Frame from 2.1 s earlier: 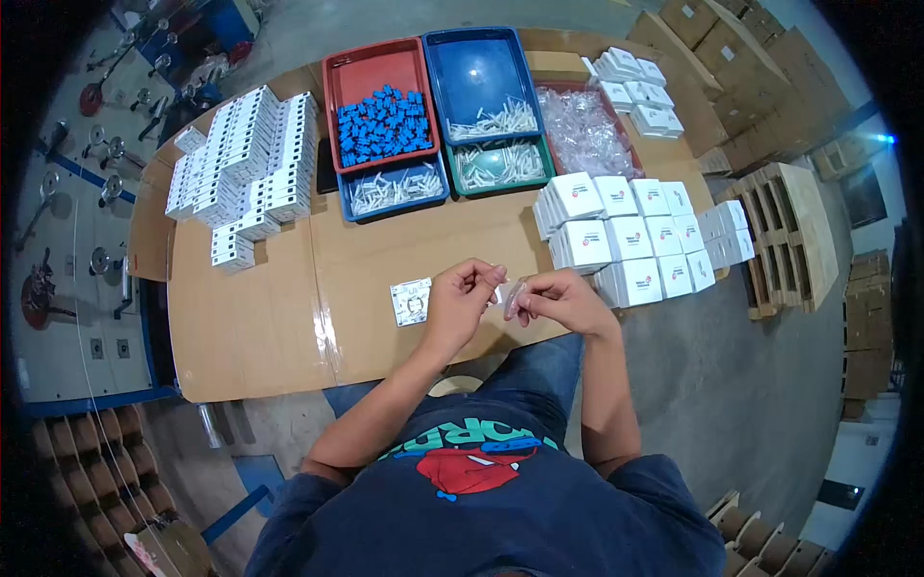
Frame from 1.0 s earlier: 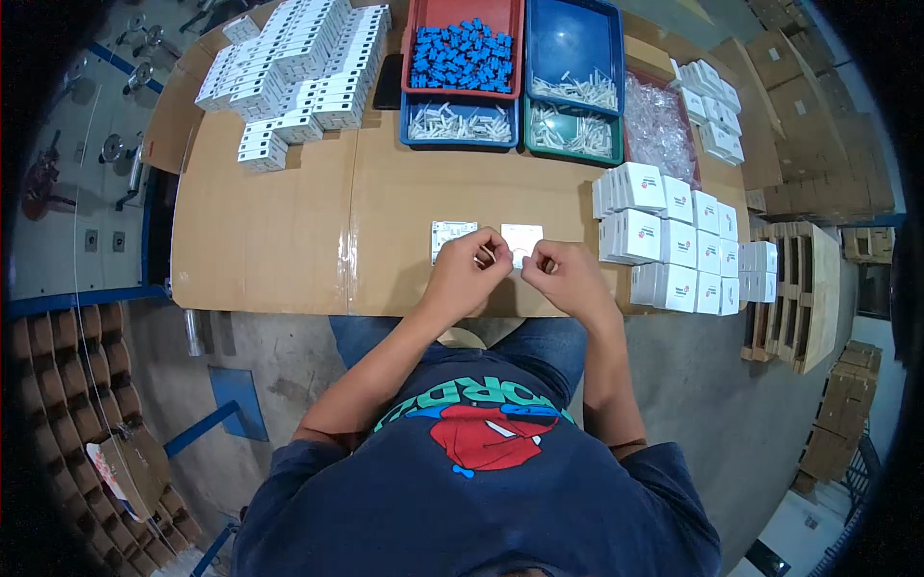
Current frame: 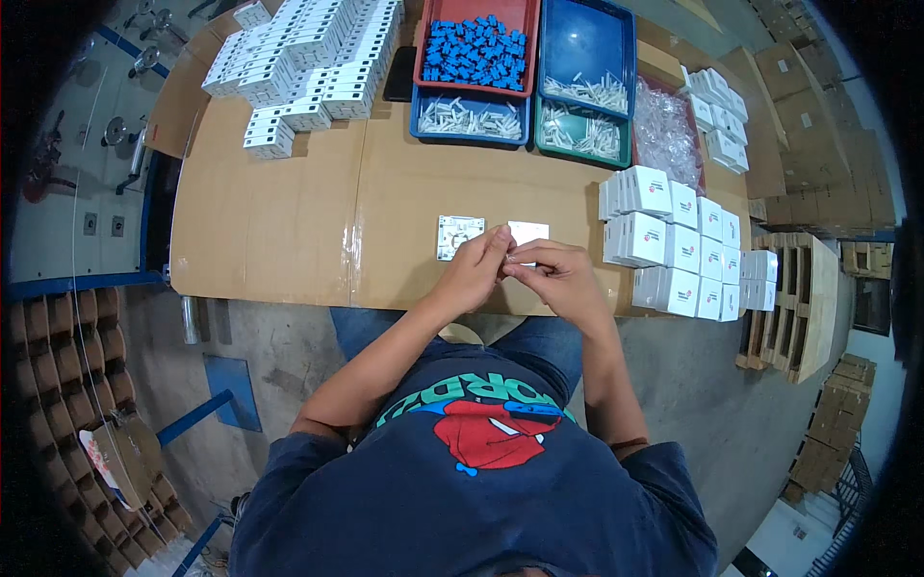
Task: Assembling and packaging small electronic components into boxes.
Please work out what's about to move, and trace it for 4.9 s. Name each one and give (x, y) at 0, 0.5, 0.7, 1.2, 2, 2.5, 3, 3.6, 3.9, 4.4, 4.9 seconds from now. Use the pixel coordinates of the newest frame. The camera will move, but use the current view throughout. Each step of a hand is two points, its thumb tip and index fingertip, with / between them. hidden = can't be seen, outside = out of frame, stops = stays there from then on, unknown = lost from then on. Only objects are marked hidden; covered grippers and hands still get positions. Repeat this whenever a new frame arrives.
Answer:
small clear zip bag: (507, 258) (508, 258) (506, 257) (501, 257) (492, 254) (461, 286) (451, 279) (456, 270) stops
left hand: (503, 226)/(511, 258) (511, 232)/(509, 265) (509, 242)/(506, 258) (513, 265)/(515, 239) (507, 267)/(499, 247) (477, 299)/(473, 272) (469, 291)/(462, 265) (473, 283)/(466, 255) stops
right hand: (511, 274)/(507, 262) (515, 271)/(511, 259) (516, 269)/(512, 260) (524, 259)/(512, 253) (539, 231)/(535, 222) (557, 140)/(563, 131) (577, 127)/(580, 124) (577, 125)/(581, 118) (581, 129)/(587, 117) (552, 137)/(558, 134) (558, 131)/(564, 132)

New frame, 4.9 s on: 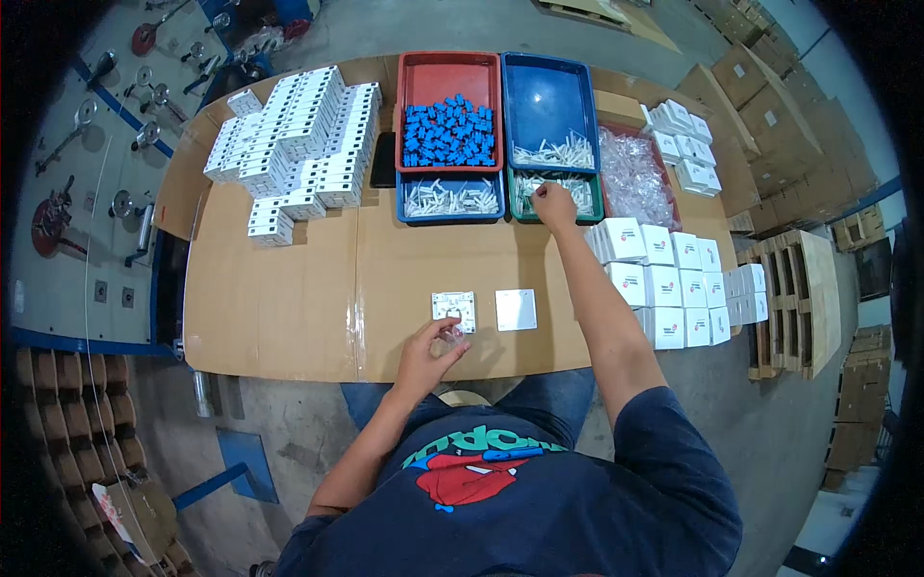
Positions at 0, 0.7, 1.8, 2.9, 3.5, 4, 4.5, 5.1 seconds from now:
small clear zip bag: (448, 340) (463, 316) (455, 323) (418, 335) (420, 333) (421, 333) (424, 329) (425, 325)
small white plastic wall plug: (537, 193) (491, 314) (456, 322) hidden hidden hidden hidden hidden
thin white plastic pin: hidden hidden hidden hidden hidden (542, 216) (448, 316) hidden
left hand: (465, 345)/(456, 322) (480, 325)/(468, 297) (474, 325)/(465, 305) (435, 333)/(421, 319) (433, 332)/(420, 318) (438, 333)/(421, 320) (441, 328)/(424, 310) (443, 325)/(427, 308)
right hand: (532, 196)/(538, 195) (499, 317)/(502, 316) (503, 287)/(512, 301) (553, 154)/(556, 151) (556, 149)/(555, 145) (542, 207)/(542, 202) (453, 314)/(455, 310) (459, 301)/(459, 299)

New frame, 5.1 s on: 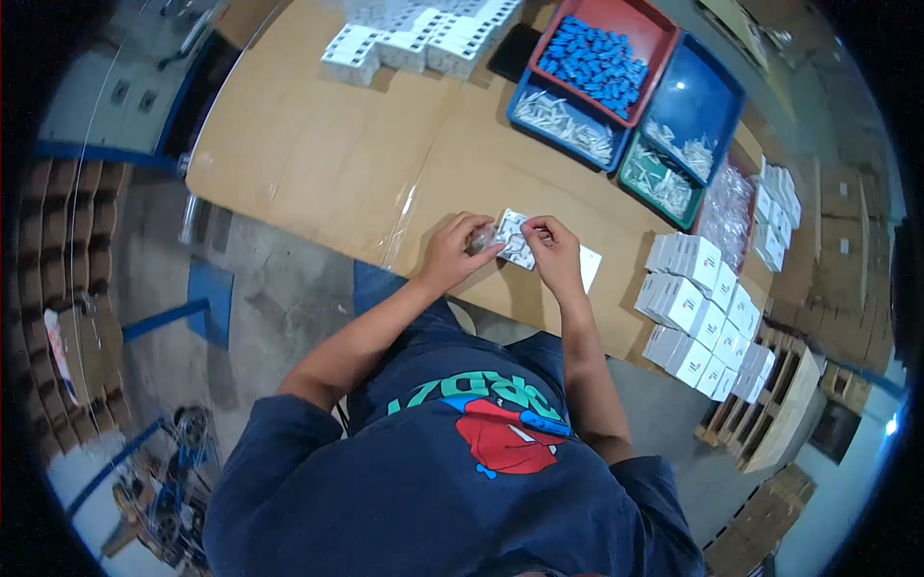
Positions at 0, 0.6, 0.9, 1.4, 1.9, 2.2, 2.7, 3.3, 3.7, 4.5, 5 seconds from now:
white plastic wall plug: hidden hidden (588, 131) (599, 130) (555, 182) (504, 231) (495, 231) hidden hidden hidden hidden
small white plastic wall plug: hidden hidden hidden hidden hidden hidden hidden hidden hidden (592, 213) (491, 234)
left hand: (500, 248)/(492, 223) (492, 249)/(482, 227) (490, 248)/(483, 227) (496, 250)/(484, 228) (496, 248)/(485, 223) (497, 250)/(489, 224) (497, 247)/(490, 224) (482, 244)/(478, 225) (483, 246)/(476, 224) (492, 245)/(481, 221) (492, 250)/(484, 223)
right hand: (524, 231)/(524, 229) (578, 145)/(584, 133) (587, 139)/(592, 123) (599, 132)/(602, 129) (562, 188)/(557, 178) (513, 233)/(511, 228) (507, 232)/(504, 227) (637, 178)/(640, 173) (630, 166)/(633, 165) (579, 205)/(580, 202) (495, 237)/(494, 231)

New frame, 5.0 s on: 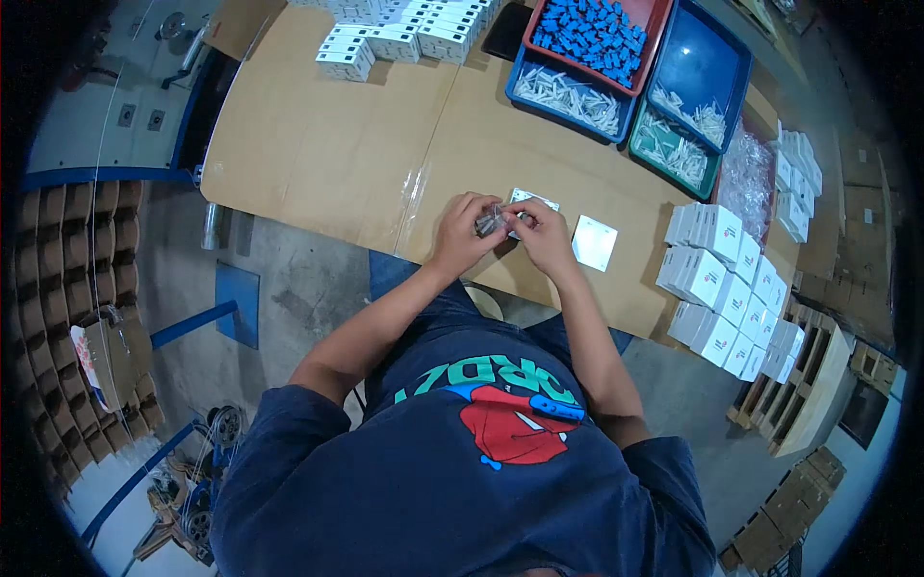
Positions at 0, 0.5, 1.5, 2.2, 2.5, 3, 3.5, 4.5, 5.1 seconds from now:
small clear zip bag: (489, 222) (487, 219) (484, 219) (475, 198) (519, 195) (557, 224) (560, 230) (555, 219) (575, 200)
thin white plastic pin: hidden hidden (707, 99) (687, 155) (632, 207) (600, 204) (586, 216) hidden hidden
left hand: (507, 229)/(497, 203) (503, 229)/(493, 206) (501, 226)/(491, 204) (467, 186)/(486, 186) (492, 159)/(543, 178) (554, 205)/(582, 210) (560, 219)/(579, 220) (553, 203)/(575, 200) (555, 218)/(563, 192)
right hand: (510, 216)/(509, 210) (603, 166)/(601, 162) (711, 105)/(715, 107) (684, 156)/(682, 152) (639, 228)/(638, 221) (621, 212)/(619, 203) (603, 220)/(601, 213) (592, 223)/(593, 216) (579, 222)/(580, 212)

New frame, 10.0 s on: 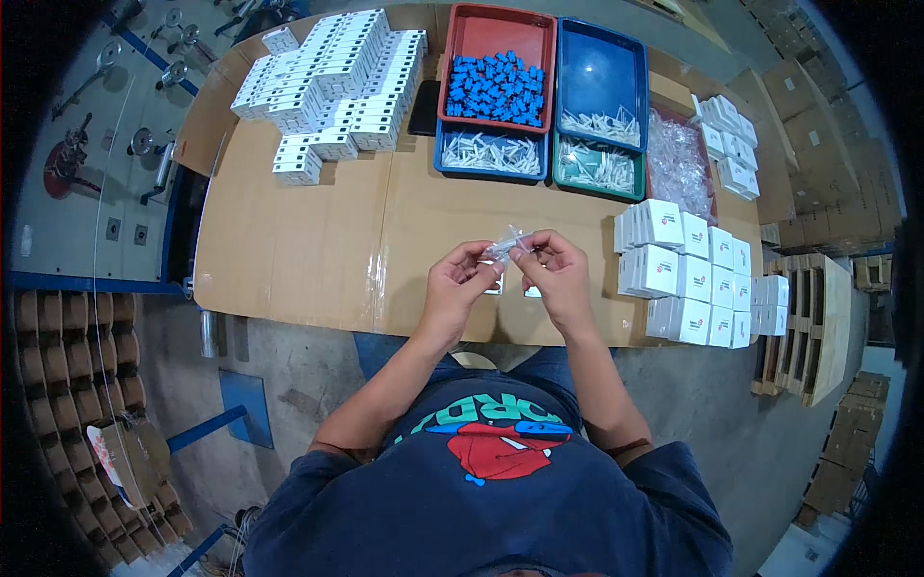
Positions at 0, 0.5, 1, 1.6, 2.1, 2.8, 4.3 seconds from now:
left hand: (496, 266)/(494, 245) (484, 259)/(489, 245) (484, 261)/(486, 255) (488, 259)/(488, 254) (485, 257)/(490, 238) (489, 262)/(496, 251) (481, 256)/(486, 252)
right hand: (514, 253)/(516, 245) (508, 255)/(509, 247) (510, 257)/(510, 251) (508, 256)/(508, 249) (511, 259)/(511, 249) (508, 256)/(508, 248) (498, 265)/(504, 253)

